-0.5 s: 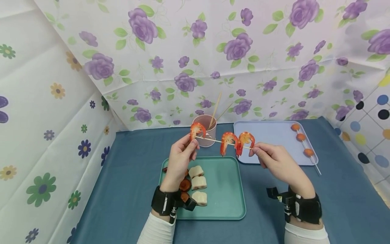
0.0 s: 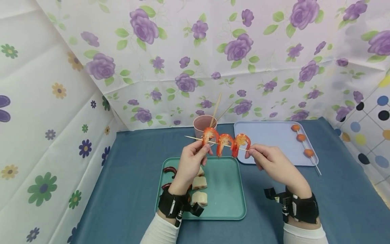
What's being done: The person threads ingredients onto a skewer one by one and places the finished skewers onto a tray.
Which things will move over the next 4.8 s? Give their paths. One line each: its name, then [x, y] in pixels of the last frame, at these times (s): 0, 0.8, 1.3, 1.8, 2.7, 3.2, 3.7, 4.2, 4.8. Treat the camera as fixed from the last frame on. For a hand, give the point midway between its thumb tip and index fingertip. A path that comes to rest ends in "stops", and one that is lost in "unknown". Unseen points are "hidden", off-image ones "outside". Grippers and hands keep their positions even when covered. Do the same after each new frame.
orange shrimp: [210, 134] [210, 133] [234, 118] [284, 124] [290, 135] stops
orange shrimp: [224, 141] [225, 141] [246, 127] [288, 133] [292, 143] stops
orange shrimp: [241, 142] [242, 141] [263, 131] [299, 140] [298, 152] stops
bamboo skewer: [219, 144] [219, 144] [245, 129] [289, 132] [294, 148] [295, 148] [290, 147] stops
left hand: [208, 146] [208, 144] [200, 136] [200, 136] [203, 137] [205, 139] [203, 138] [199, 137] [196, 122]
right hand: [244, 154] [245, 153] [262, 145] [289, 147] [293, 159] [291, 162] [295, 160] [273, 146] [228, 131]

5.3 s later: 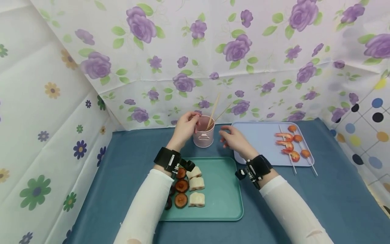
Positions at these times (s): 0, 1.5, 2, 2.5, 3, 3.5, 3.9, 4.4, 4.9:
bamboo skewer: [218, 117] [218, 117] [219, 117] [205, 119] [186, 122] [191, 147] [194, 151] [216, 138] [220, 127]
left hand: [197, 115] [219, 113] [216, 112] [204, 110] [176, 115] [177, 141] [182, 143] [193, 155] [198, 193]
right hand: [217, 128] [206, 126] [206, 128] [206, 128] [218, 123] [219, 143] [218, 159] [232, 151] [240, 148]

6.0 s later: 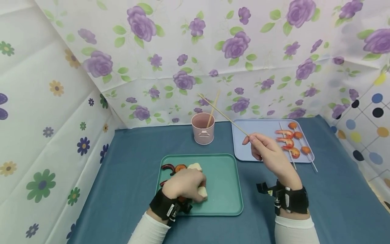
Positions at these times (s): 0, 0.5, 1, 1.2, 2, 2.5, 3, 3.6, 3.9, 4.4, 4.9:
bamboo skewer: [225, 117] [224, 120] [218, 136] [211, 143] [208, 147] [206, 147] [200, 149] [189, 145] stops
white food chunk: [201, 192] [185, 146] [174, 137] [172, 136] [173, 138] [174, 137] [180, 140] [197, 148] stops
left hand: [200, 192] [187, 146] [172, 133] [170, 131] [173, 133] [178, 135] [186, 138] [201, 146] stops
right hand: [244, 141] [242, 142] [242, 151] [239, 154] [233, 157] [230, 157] [222, 160] [212, 162] [210, 162] [208, 163] [206, 163]

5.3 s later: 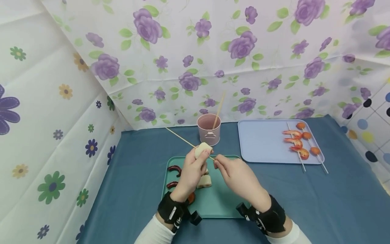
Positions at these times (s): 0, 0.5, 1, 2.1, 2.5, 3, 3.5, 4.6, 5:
bamboo skewer: [193, 146] [195, 146] [210, 133] [216, 130] [215, 131] [214, 133] [213, 133] [215, 135] [211, 146]
white food chunk: [204, 150] [206, 150] [221, 141] [229, 137] [228, 138] [227, 140] [227, 140] [228, 142] [224, 150]
white food chunk: [205, 181] [205, 181] [205, 181] [206, 180] [207, 180] [207, 180] [207, 182] [178, 136] [174, 135]
left hand: [208, 149] [210, 149] [209, 154] [206, 180] [206, 179] [206, 180] [207, 180] [176, 132] [171, 130]
right hand: [213, 165] [215, 163] [229, 152] [238, 148] [238, 149] [237, 149] [237, 149] [240, 153] [237, 160]

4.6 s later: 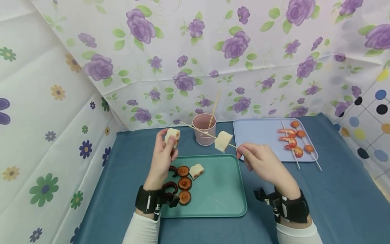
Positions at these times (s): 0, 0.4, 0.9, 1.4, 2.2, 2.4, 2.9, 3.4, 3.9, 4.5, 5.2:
bamboo skewer: [210, 135] [206, 146] [206, 147] [204, 147] [200, 149] [201, 149] [200, 148] [200, 149] [202, 148] [204, 145] [211, 140]
white food chunk: [223, 141] [218, 149] [218, 150] [217, 152] [211, 152] [211, 152] [211, 152] [211, 151] [214, 150] [216, 147] [223, 143]
white food chunk: [172, 136] [168, 135] [168, 136] [171, 136] [190, 143] [192, 143] [191, 143] [191, 143] [193, 143] [195, 142] [202, 137]
left hand: [171, 132] [166, 130] [165, 130] [170, 131] [191, 145] [194, 146] [193, 145] [193, 146] [196, 144] [196, 144] [199, 157]
right hand: [235, 152] [232, 159] [231, 160] [229, 161] [223, 163] [222, 162] [220, 161] [220, 159] [224, 156] [226, 153] [232, 149]

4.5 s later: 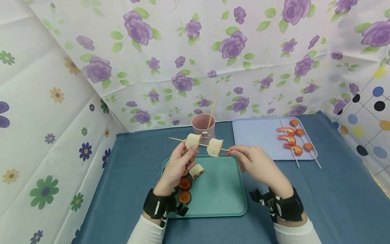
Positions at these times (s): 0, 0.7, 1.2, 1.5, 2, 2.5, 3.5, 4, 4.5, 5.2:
bamboo skewer: [202, 145] [209, 140] [210, 140] [209, 140] [209, 140] [209, 140] [208, 145] [208, 147] [207, 147] [205, 147]
white food chunk: [215, 147] [221, 143] [221, 143] [221, 143] [221, 143] [221, 144] [220, 147] [220, 149] [219, 149] [216, 149]
white food chunk: [193, 142] [201, 137] [200, 137] [200, 138] [200, 138] [201, 138] [199, 143] [199, 145] [198, 145] [195, 145]
white food chunk: [196, 171] [196, 171] [198, 169] [198, 168] [199, 168] [192, 153] [173, 142] [174, 142] [175, 141] [180, 142]
left hand: [195, 144] [199, 157] [197, 166] [198, 169] [199, 167] [193, 150] [171, 135] [172, 135] [178, 136] [183, 136]

